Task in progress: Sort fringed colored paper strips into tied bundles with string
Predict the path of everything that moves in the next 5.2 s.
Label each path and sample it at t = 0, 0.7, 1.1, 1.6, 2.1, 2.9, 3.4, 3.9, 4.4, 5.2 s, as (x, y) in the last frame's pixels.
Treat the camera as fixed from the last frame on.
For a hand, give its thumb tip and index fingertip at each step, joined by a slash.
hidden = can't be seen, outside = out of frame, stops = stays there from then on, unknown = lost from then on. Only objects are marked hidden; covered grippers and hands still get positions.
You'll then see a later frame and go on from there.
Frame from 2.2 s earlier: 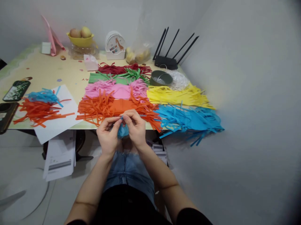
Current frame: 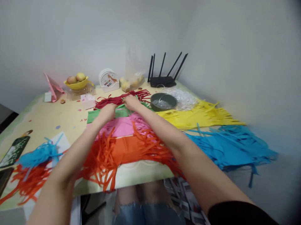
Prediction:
red fringed paper sheet: hidden (118, 99) (123, 98) (124, 97) (123, 97) (124, 98) (122, 92) (79, 79) (80, 106) (140, 185)
left hand: (112, 111)/(116, 110) (104, 99)/(102, 100) (121, 105)/(120, 104) (123, 103)/(122, 102) (122, 102)/(121, 102) (121, 101)/(120, 102) (116, 88)/(116, 87) (65, 73)/(65, 71) (75, 108)/(77, 104) (115, 197)/(117, 175)
right hand: (126, 104)/(124, 104) (137, 93)/(136, 91) (129, 103)/(129, 101) (132, 101)/(131, 98) (131, 100)/(129, 101) (131, 101)/(129, 99) (123, 101)/(122, 98) unknown

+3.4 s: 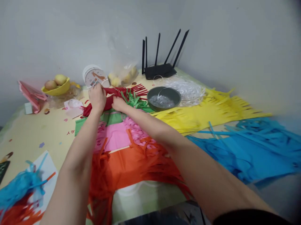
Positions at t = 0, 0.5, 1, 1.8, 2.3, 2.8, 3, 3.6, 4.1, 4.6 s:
red fringed paper sheet: (110, 93) (49, 86) (24, 142) outside outside hidden outside outside hidden outside
left hand: (101, 90)/(102, 88) (23, 82)/(23, 79) outside/(6, 148) outside unknown

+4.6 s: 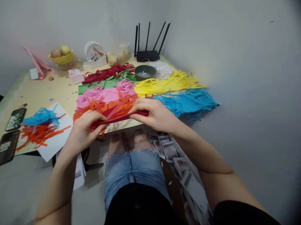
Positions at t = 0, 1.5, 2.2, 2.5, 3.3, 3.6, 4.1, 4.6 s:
red fringed paper sheet: (118, 117) (119, 117) (120, 119) (119, 124) (118, 128) (119, 129) (117, 121) (114, 123)
left hand: (110, 125)/(108, 121) (110, 123)/(106, 124) (111, 123)/(114, 119) (108, 125)/(111, 126) (109, 136)/(116, 140) (109, 135)/(116, 140) (117, 132)/(120, 129) (111, 126)/(116, 123)
right hand: (130, 116)/(127, 117) (130, 117)/(125, 111) (128, 119)/(123, 118) (132, 122)/(125, 123) (123, 130)/(119, 133) (123, 131)/(125, 134) (122, 131)/(122, 133) (115, 127)/(118, 130)

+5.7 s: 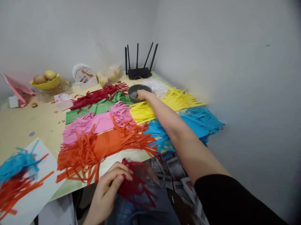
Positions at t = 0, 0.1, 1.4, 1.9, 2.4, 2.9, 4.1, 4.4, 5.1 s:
red fringed paper sheet: (133, 180) (126, 176) (120, 153) (123, 169) (123, 172) (121, 170) (120, 177) (120, 181) outside
left hand: (122, 175)/(129, 184) (117, 157)/(122, 161) (113, 155)/(111, 152) (116, 183)/(115, 180) (115, 188)/(117, 187) (111, 189)/(110, 185) (105, 208)/(104, 193) (102, 219)/(103, 208) (36, 148)/(32, 151)
right hand: (137, 98)/(137, 98) (134, 101)/(136, 99) (119, 157)/(117, 151) (122, 194)/(120, 177) (117, 198)/(119, 182) (113, 192)/(113, 183) (104, 202)/(104, 197) (99, 204)/(102, 200) (115, 120)/(113, 121)

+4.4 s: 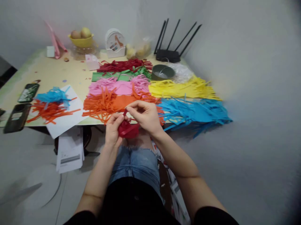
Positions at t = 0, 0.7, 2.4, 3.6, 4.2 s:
red fringed paper sheet: (127, 128) (39, 100) (49, 95) stops
left hand: (126, 117)/(123, 120) (74, 83)/(70, 86) (119, 60)/(116, 58) (124, 68)/(123, 69) (125, 67)/(123, 68)
right hand: (127, 108)/(127, 111) (140, 77)/(137, 80) (133, 59)/(135, 57) (132, 68)/(132, 68) (133, 68)/(132, 67)

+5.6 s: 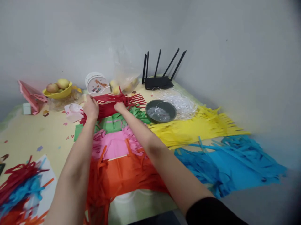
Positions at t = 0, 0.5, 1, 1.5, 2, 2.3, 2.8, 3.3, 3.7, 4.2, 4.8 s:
red fringed paper sheet: (103, 101) outside (94, 179) (123, 220) outside outside outside outside outside outside outside
left hand: (93, 100)/(93, 98) outside (82, 186)/(89, 171) outside/(104, 222) outside outside outside outside outside outside outside
right hand: (110, 109)/(112, 106) (115, 105)/(117, 103) (93, 198)/(84, 168) (147, 218)/(139, 215) (160, 219)/outside (162, 219)/outside outside outside/(153, 224) outside/(160, 224) outside/(158, 223) outside

